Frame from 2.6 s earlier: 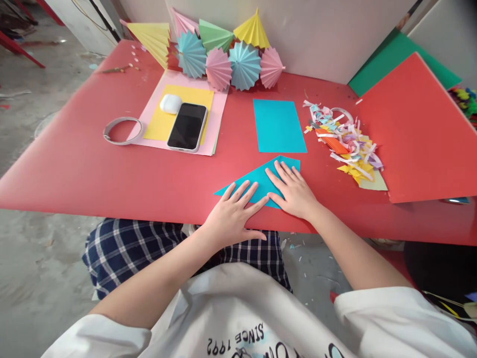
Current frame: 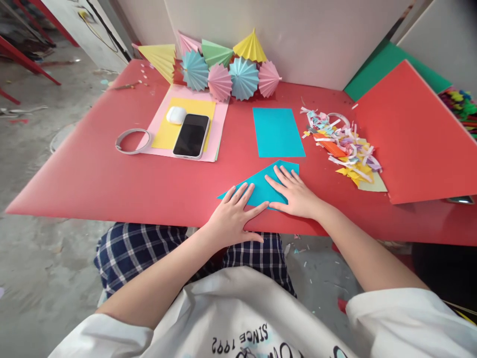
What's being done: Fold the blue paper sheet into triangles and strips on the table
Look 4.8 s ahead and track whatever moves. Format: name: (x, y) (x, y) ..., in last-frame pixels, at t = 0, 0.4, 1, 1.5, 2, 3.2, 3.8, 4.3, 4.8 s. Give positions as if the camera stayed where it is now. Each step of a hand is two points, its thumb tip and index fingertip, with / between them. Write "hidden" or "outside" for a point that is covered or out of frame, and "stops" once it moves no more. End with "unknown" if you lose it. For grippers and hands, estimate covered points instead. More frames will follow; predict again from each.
right hand: (270, 204)/(266, 176) (263, 189)/(250, 180) (263, 184)/(252, 175) (290, 171)/(276, 158) (278, 181)/(270, 169) (267, 182)/(255, 172) (286, 166)/(278, 159) (267, 189)/(260, 176) (270, 178)/(270, 166)

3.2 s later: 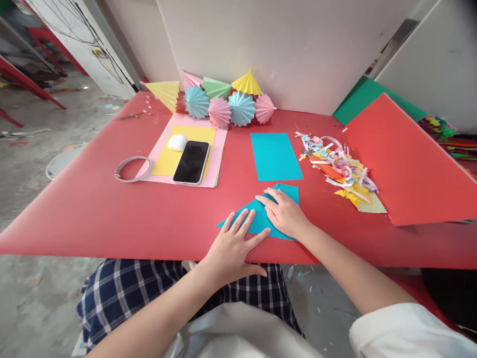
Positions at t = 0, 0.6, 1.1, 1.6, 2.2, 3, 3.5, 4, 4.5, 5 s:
right hand: (268, 208)/(256, 197) (286, 190)/(277, 183) (268, 214)/(261, 201) (270, 203)/(270, 189) (270, 203)/(271, 188) (267, 191)/(268, 192) (260, 194)/(264, 195) (270, 187)/(274, 186) (267, 189)/(273, 189) (275, 184)/(281, 183)

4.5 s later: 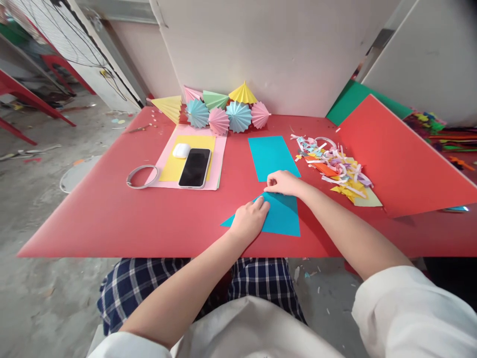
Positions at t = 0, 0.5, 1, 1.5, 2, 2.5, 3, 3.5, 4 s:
left hand: (262, 211)/(264, 210) (262, 211)/(264, 209) (262, 211)/(264, 209) (262, 211)/(264, 208) (255, 216)/(256, 213) (222, 242)/(222, 234) (217, 199)/(224, 189) (273, 233)/(266, 204) (261, 239)/(255, 208)
right hand: (266, 189)/(272, 189) (274, 184)/(279, 183) (275, 180)/(281, 181) (274, 181)/(274, 183) (265, 201)/(263, 191) (259, 214)/(263, 191) (259, 217)/(263, 191) (263, 214)/(263, 191) (269, 213)/(272, 187)

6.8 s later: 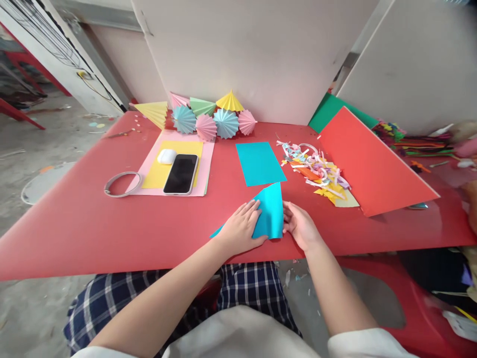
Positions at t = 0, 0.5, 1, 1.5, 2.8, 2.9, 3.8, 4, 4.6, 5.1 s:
folded blue paper sheet: (265, 213) (257, 213) stops
left hand: (267, 239)/(261, 212) (246, 215)/(257, 209) (252, 216)/(262, 201) (246, 215)/(256, 198) (244, 229)/(248, 211) (244, 230)/(248, 212) (251, 232)/(250, 211) (251, 233)/(250, 211) (243, 229)/(248, 212) (245, 230)/(250, 213)
right hand: (289, 202)/(277, 201) (262, 212)/(255, 204) (258, 215)/(253, 206) (253, 213)/(251, 198) (247, 221)/(245, 199) (247, 221)/(245, 199) (247, 221)/(244, 197) (250, 223)/(248, 197) unknown

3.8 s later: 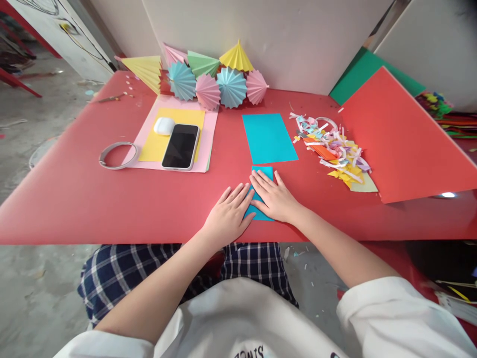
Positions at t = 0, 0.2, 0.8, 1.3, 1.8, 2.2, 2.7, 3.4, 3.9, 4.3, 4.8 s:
left hand: (255, 213)/(255, 191) (255, 213)/(255, 191) (247, 209)/(253, 192) (249, 210)/(255, 193) (247, 209)/(253, 192) (250, 208)/(253, 194) (249, 209)/(253, 197) (249, 208)/(252, 195) (249, 208)/(253, 195) (245, 207)/(250, 192) (245, 208)/(251, 192)

